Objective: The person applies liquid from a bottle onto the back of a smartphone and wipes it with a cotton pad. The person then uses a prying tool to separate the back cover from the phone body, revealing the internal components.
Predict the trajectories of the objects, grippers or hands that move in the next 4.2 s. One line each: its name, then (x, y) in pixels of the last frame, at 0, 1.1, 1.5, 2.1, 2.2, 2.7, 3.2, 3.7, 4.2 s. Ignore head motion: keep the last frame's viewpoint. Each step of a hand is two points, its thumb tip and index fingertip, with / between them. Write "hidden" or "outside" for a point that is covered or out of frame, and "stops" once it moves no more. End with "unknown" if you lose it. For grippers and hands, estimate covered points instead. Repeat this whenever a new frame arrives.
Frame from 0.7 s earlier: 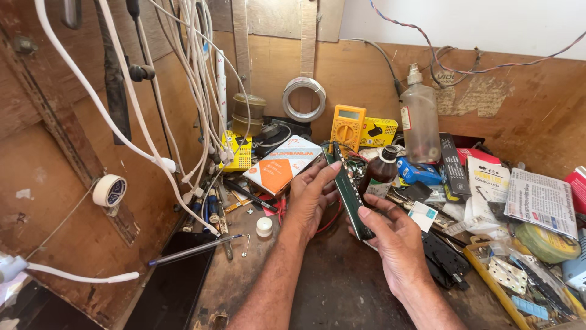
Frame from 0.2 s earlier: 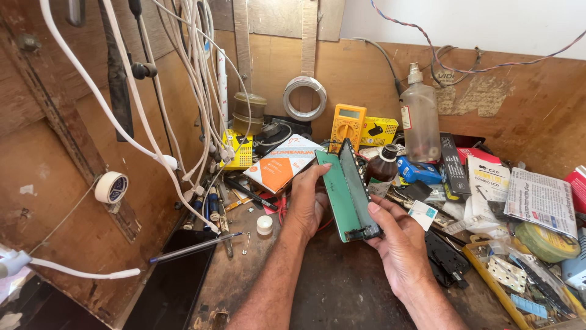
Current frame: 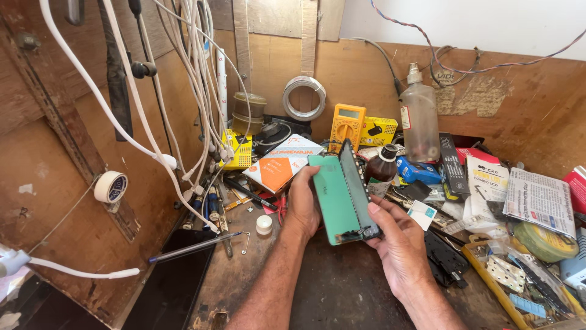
green phone screen panel: (335, 199) (333, 202) (332, 207) (339, 206) (339, 206) (335, 205) (337, 209) (336, 212) (324, 212)
phone body with gray metal plate: (357, 189) (358, 194) (349, 205) (357, 201) (362, 201) (371, 202) (372, 207) (376, 205) (378, 207)
left hand: (315, 167)/(332, 164) (332, 171)/(333, 166) (346, 171)/(351, 168) (344, 173)/(351, 167) (343, 172)/(348, 164) (338, 173)/(342, 161) (344, 179)/(344, 163) (340, 187)/(343, 173) (329, 187)/(332, 173)
right hand: (375, 208)/(368, 199) (374, 210)/(365, 203) (347, 225)/(358, 199) (352, 221)/(369, 194) (359, 219)/(370, 195) (390, 208)/(373, 205) (378, 211)/(377, 211) (382, 212)/(379, 211) (384, 212)/(382, 210)

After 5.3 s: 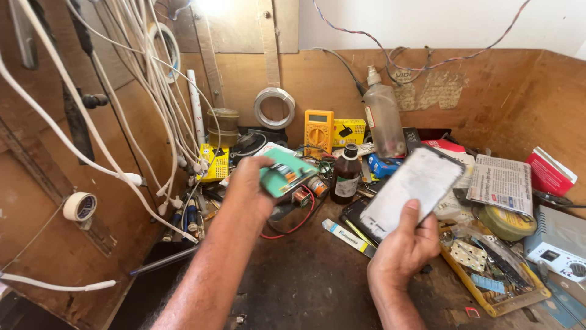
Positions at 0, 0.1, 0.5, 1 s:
green phone screen panel: (286, 172) (302, 160) (409, 145) (425, 162)
phone body with gray metal plate: (413, 195) (424, 195) (446, 205) (444, 203)
left hand: (271, 160)/(278, 156) (293, 154)/(293, 143) (406, 140)/(408, 135) (409, 159)/(409, 149)
right hand: (416, 202)/(405, 199) (426, 204)/(416, 201) (444, 216)/(452, 204) (439, 215)/(440, 207)

